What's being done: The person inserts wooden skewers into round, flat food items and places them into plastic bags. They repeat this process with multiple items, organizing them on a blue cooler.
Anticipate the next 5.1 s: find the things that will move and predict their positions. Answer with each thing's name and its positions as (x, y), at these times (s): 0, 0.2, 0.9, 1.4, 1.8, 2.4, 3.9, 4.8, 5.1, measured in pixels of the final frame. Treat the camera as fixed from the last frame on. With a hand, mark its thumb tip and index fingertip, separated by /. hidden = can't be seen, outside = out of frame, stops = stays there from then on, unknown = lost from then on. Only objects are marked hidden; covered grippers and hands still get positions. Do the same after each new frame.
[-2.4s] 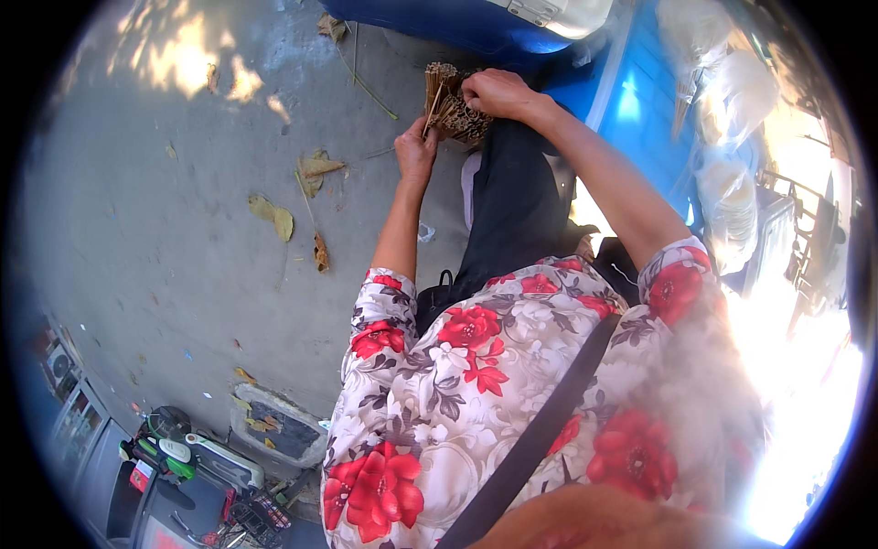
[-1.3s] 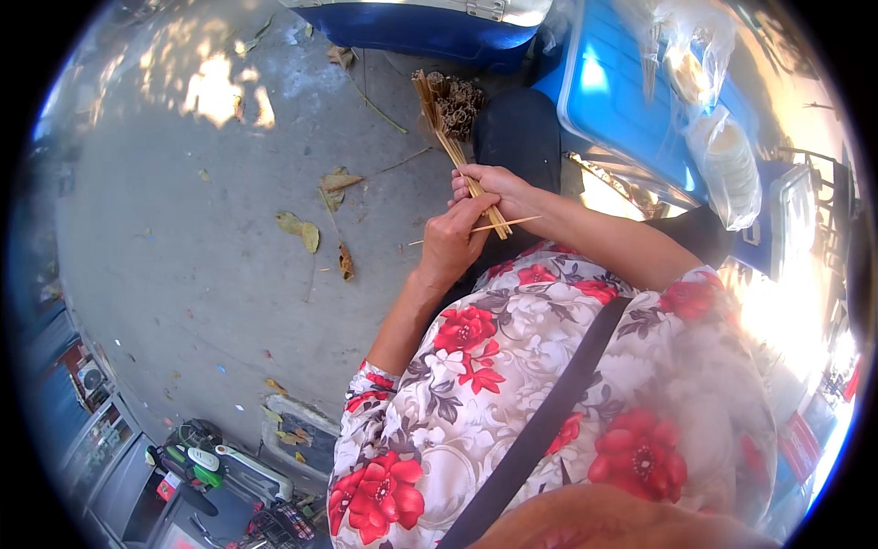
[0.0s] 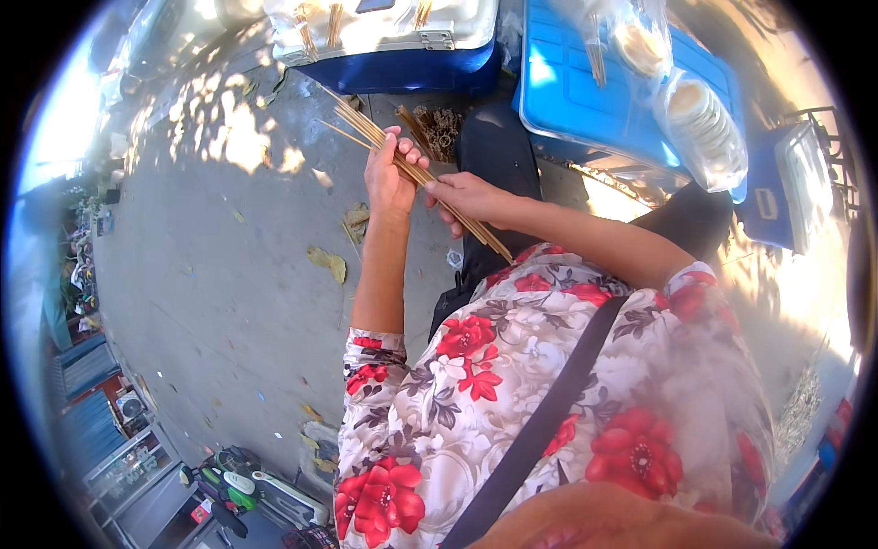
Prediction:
bundle of wooden skewers: (418, 174) (418, 154) (547, 101) (698, 187) (694, 176) (678, 191) (664, 158) (667, 193) (675, 196)
round flatbread: hidden hidden (669, 97) (637, 85) (633, 80) (602, 46) (628, 84) (598, 62) (580, 47)
left hand: (390, 135)/(397, 131) (380, 116)/(385, 110) (569, 138)/(578, 139) (641, 107)/(635, 71) (614, 92)/(622, 73) (568, 26)/(566, 17) (606, 76)/(605, 58) (578, 38)/(577, 30) (559, 26)/(557, 20)
right hand: (430, 184)/(437, 205) (517, 155)/(497, 171) (549, 179)/(543, 198) (674, 207)/(666, 189) (670, 203)/(664, 181) (650, 243)/(650, 212) (632, 205)/(631, 178) (646, 229)/(639, 216) (647, 239)/(646, 224)

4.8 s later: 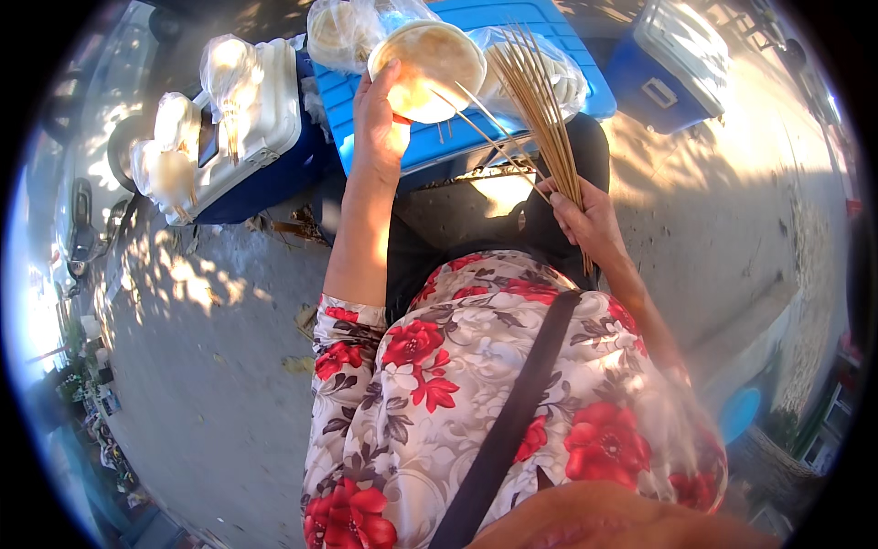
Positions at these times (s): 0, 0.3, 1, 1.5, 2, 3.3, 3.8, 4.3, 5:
bundle of wooden skewers: (556, 148) (565, 146) (554, 132) (538, 120) (519, 122) (587, 154) (566, 161) (560, 163) (540, 149)
round flatbread: (428, 71) (405, 68) (448, 84) (467, 95) (466, 114) (420, 43) stops
round flatbread: hidden hidden hidden hidden hidden (483, 74) (436, 76) (438, 80) (462, 88)
left hand: (396, 63)/(397, 53) (374, 63)/(375, 56) (421, 73)/(411, 58) (442, 87)/(432, 67) (434, 113)/(427, 88) (484, 81)/(472, 63) (398, 74)/(400, 62) (403, 75)/(397, 60) (429, 88)/(431, 75)
right hand: (554, 194)/(543, 186) (560, 202)/(553, 189) (548, 183)/(540, 170) (527, 166)/(519, 151) (511, 161)/(512, 162) (576, 193)/(564, 175) (563, 221)/(553, 200) (559, 222)/(547, 200) (537, 197)/(524, 174)

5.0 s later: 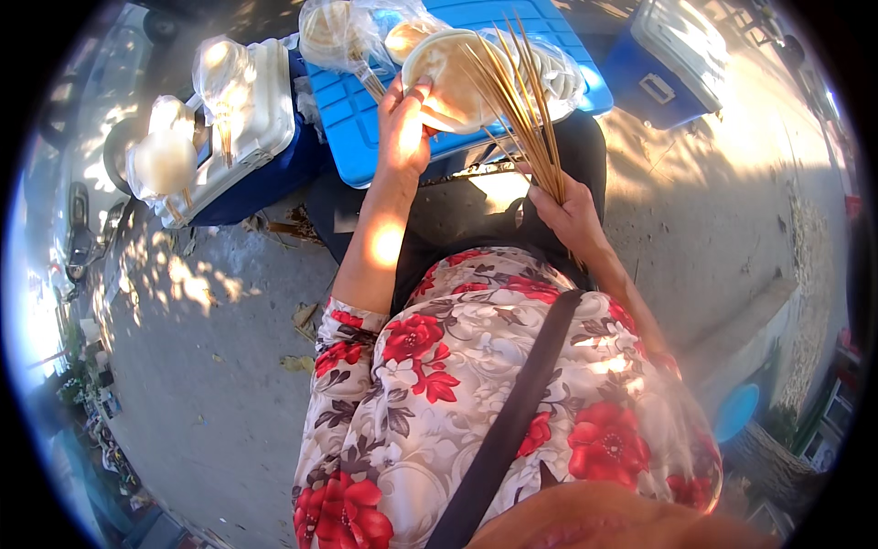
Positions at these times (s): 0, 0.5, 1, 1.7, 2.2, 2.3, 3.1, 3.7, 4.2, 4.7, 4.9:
bundle of wooden skewers: (538, 143) (524, 125) (547, 142) (561, 149) (554, 138) (552, 134) (513, 130) (592, 156) (579, 152) (587, 147) (570, 149)
round flatbread: (457, 82) (473, 95) (427, 82) (427, 83) (465, 99) (474, 103) (423, 107) (416, 38) (415, 31) stops
round flatbread: hidden hidden hidden hidden hidden hidden (504, 69) (504, 69) (490, 68) (465, 54) (444, 52)
left hand: (424, 82)/(426, 69) (445, 89)/(445, 75) (405, 78)/(403, 62) (407, 75)/(397, 62) (450, 92)/(442, 70) (458, 97)/(450, 74) (407, 124)/(394, 105) (392, 42)/(384, 30) (500, 74)/(483, 45) (437, 69)/(429, 41) (421, 62)/(417, 48)
right hand: (535, 192)/(522, 169) (520, 171)/(508, 149) (546, 190)/(533, 180) (558, 204)/(544, 180) (547, 190)/(534, 164) (543, 186)/(532, 159) (512, 176)/(509, 177) (575, 189)/(560, 192) (568, 184)/(552, 163) (565, 193)/(556, 167) (558, 207)/(547, 181)

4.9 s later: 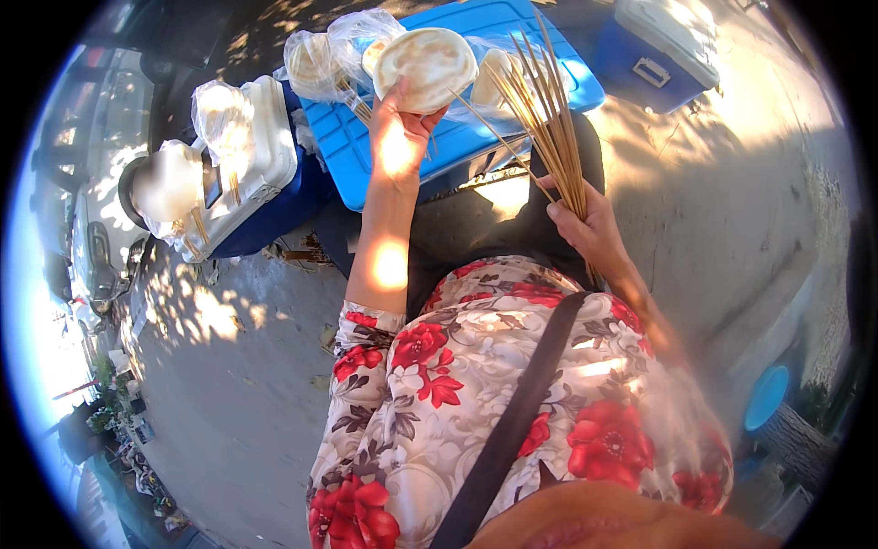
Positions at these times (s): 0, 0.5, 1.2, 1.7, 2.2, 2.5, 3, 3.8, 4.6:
bundle of wooden skewers: (560, 148) (545, 148) (540, 145) (532, 129) (569, 155) (566, 155) (550, 137) (567, 143) (608, 166)
round flatbread: (425, 70) (423, 73) (457, 95) (477, 104) (413, 83) (424, 89) (466, 106) (354, 101) (397, 50)
left hand: (404, 83)/(400, 69) (414, 88)/(397, 71) (426, 91)/(425, 80) (448, 100)/(443, 87) (388, 87)/(384, 77) (402, 90)/(396, 75) (452, 107)/(439, 83) (345, 89)/(329, 79) (483, 73)/(474, 58)
right hand: (555, 209)/(541, 183) (548, 212)/(534, 187) (538, 204)/(525, 178) (525, 174)/(511, 159) (559, 208)/(542, 181) (556, 209)/(541, 181) (539, 183)/(531, 152) (554, 178)/(551, 184) (600, 175)/(585, 157)

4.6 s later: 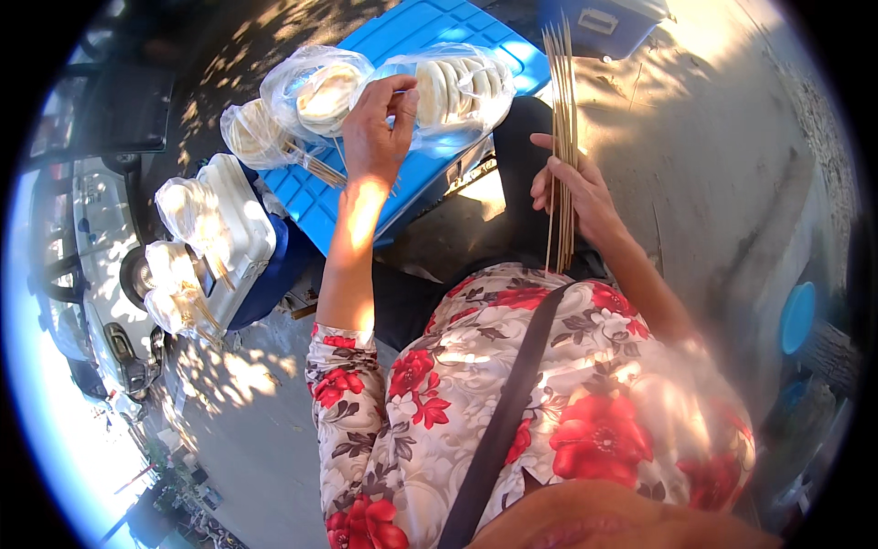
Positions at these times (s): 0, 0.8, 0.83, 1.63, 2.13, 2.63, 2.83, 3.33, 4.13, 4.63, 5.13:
bundle of wooden skewers: (564, 144) (543, 137) (538, 137) (525, 146) (515, 141) (491, 131) (478, 129) (504, 138) (493, 140) (482, 132) (465, 132)
round flatbread: (429, 93) (400, 96) (396, 97) (380, 109) (403, 124) (407, 132) (405, 139) (342, 152) (341, 177) (355, 187) (357, 208)
left hand: (408, 95)/(396, 80) (380, 100)/(373, 85) (371, 100)/(368, 84) (351, 107)/(354, 90) (378, 113)/(384, 98) (387, 117)/(398, 104) (388, 119)/(399, 107) (336, 130)/(335, 115) (348, 137)/(343, 122) (376, 139)/(363, 122) (397, 146)/(380, 127)
right hand: (557, 157)/(539, 141) (539, 184)/(522, 163) (535, 186)/(518, 165) (540, 199)/(522, 179) (526, 193)/(510, 176) (501, 181)/(483, 162) (485, 173)/(471, 159) (514, 183)/(500, 174) (510, 191)/(488, 171) (495, 184)/(479, 171) (465, 171)/(467, 174)

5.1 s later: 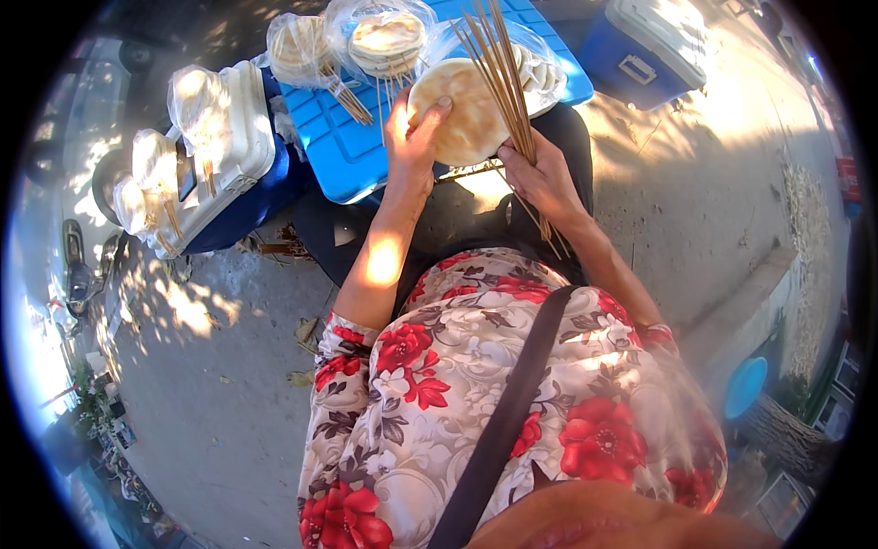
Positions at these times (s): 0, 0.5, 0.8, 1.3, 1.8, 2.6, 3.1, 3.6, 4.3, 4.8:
bundle of wooden skewers: (516, 115) (553, 126) (538, 143) outside (356, 26) (388, 61) (414, 46) (468, 17) (417, 55) (406, 57)
round flatbread: (460, 111) (359, 69) (387, 25) (375, 27) stops
clear plastic bag: (381, 32) (381, 32) (381, 32) (376, 22) (392, 21) (405, 27) (421, 22) (432, 23) (420, 33) (422, 39)
left hand: (448, 103)/(434, 81) (342, 79)/(340, 72) (365, 37)/(359, 33) (403, 91)/(366, 82) (440, 94)/(391, 65) (411, 74)/(417, 79) (427, 64)/(432, 67) (384, 72)/(391, 69) (434, 87)/(450, 86) (432, 84)/(461, 77)
right hand: (503, 150)/(502, 154) (541, 170)/(533, 183) (533, 191)/(528, 202) (418, 24)/(424, 15) (413, 32)/(421, 23) (410, 90)/(439, 56) (438, 81)/(459, 52) (472, 55)/(479, 57) (449, 86)/(457, 56) (455, 76)/(453, 62)

